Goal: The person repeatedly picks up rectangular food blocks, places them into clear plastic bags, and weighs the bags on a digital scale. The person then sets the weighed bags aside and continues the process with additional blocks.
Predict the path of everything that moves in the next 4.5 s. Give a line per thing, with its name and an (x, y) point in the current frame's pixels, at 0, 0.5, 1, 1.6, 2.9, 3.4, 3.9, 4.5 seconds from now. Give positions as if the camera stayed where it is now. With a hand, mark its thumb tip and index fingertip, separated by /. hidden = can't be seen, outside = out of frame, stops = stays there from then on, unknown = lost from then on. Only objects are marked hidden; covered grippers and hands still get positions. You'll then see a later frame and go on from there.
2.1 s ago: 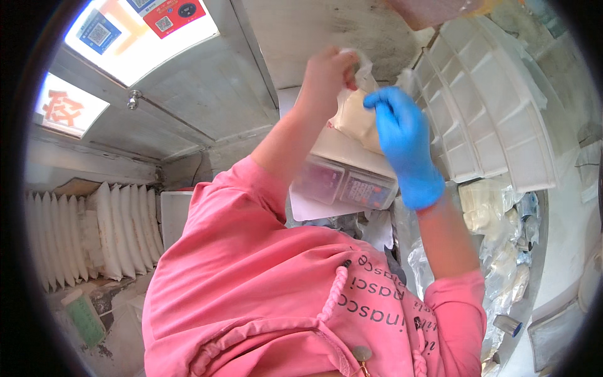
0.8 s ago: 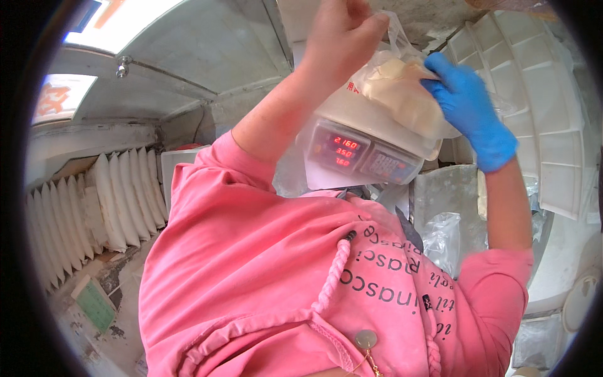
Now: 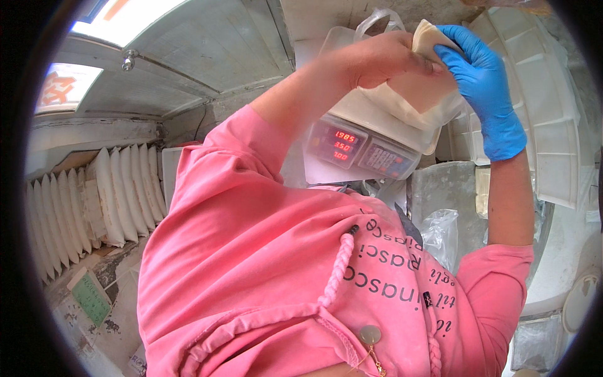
stack of pale square dough wrappers: (427, 71) (415, 103) (411, 121) (395, 128) (368, 144) (374, 134) (360, 66) (355, 74)
thin bunch of pale dough wrappers: hidden hidden hidden hidden (415, 113) (420, 79) (422, 52) (425, 106)
left hand: (445, 73)/(443, 66) (428, 101)/(430, 93) (418, 109)/(427, 110) (401, 124)/(415, 118) (364, 116)/(379, 121) (373, 112)/(387, 113) (365, 50)/(368, 52) (342, 48)/(361, 48)
right hand: (442, 47)/(435, 30) (436, 80)/(426, 45) (425, 113)/(433, 94) (419, 131)/(420, 135) (441, 136)/(432, 107) (414, 127)/(405, 121) (433, 56)/(433, 53) (432, 98)/(433, 95)

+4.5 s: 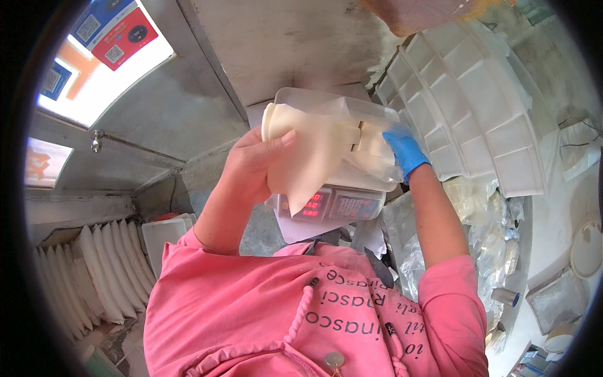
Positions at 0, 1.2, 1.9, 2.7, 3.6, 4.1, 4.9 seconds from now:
stack of pale square dough wrappers: (303, 153) (291, 154) (377, 210) (425, 293) (432, 267) (414, 257) (421, 264)
crumpled clear plastic bag: (411, 267) (411, 267) (411, 267) (427, 263) (412, 254) (418, 254) (414, 262)
left hand: (286, 132)/(303, 124) (272, 134)/(290, 126) (373, 199)/(378, 186) (432, 250)/(434, 246) (415, 253)/(417, 244) (430, 252)/(418, 237) (331, 98)/(330, 96)
right hand: (384, 133)/(385, 127) (342, 142)/(338, 140) (437, 224)/(409, 202) (432, 292)/(424, 282) (432, 259)/(435, 256) (422, 257)/(421, 254) (430, 137)/(419, 137)

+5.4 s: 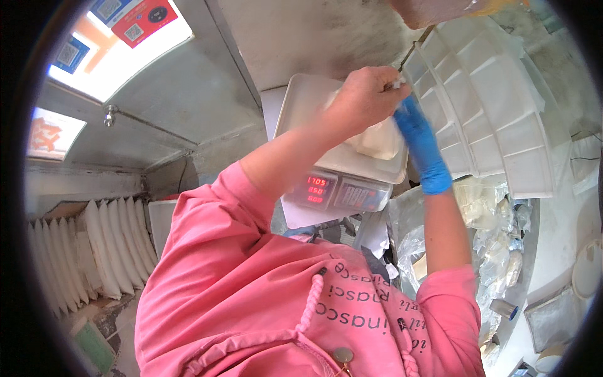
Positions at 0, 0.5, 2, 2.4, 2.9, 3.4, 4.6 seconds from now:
clear handled bag of square dough wrappers: (376, 136) (354, 138) (367, 139) (367, 139) (369, 145) (289, 194) (301, 142)
clear bag of pale dough blocks: (495, 179) (495, 179) (495, 179) (498, 178) (483, 231) (383, 150) (386, 167)
left hand: (406, 94)/(394, 99) (407, 105)/(409, 102) (464, 219)/(465, 213) (414, 187)/(414, 180) (358, 134)/(364, 124) (273, 188)/(272, 182) (372, 93)/(350, 80)
right hand: (401, 110)/(402, 97) (383, 117)/(374, 122) (508, 210)/(502, 207) (500, 183)/(496, 180) (549, 213)/(544, 224) (483, 126)/(463, 119) (423, 202)/(408, 199)

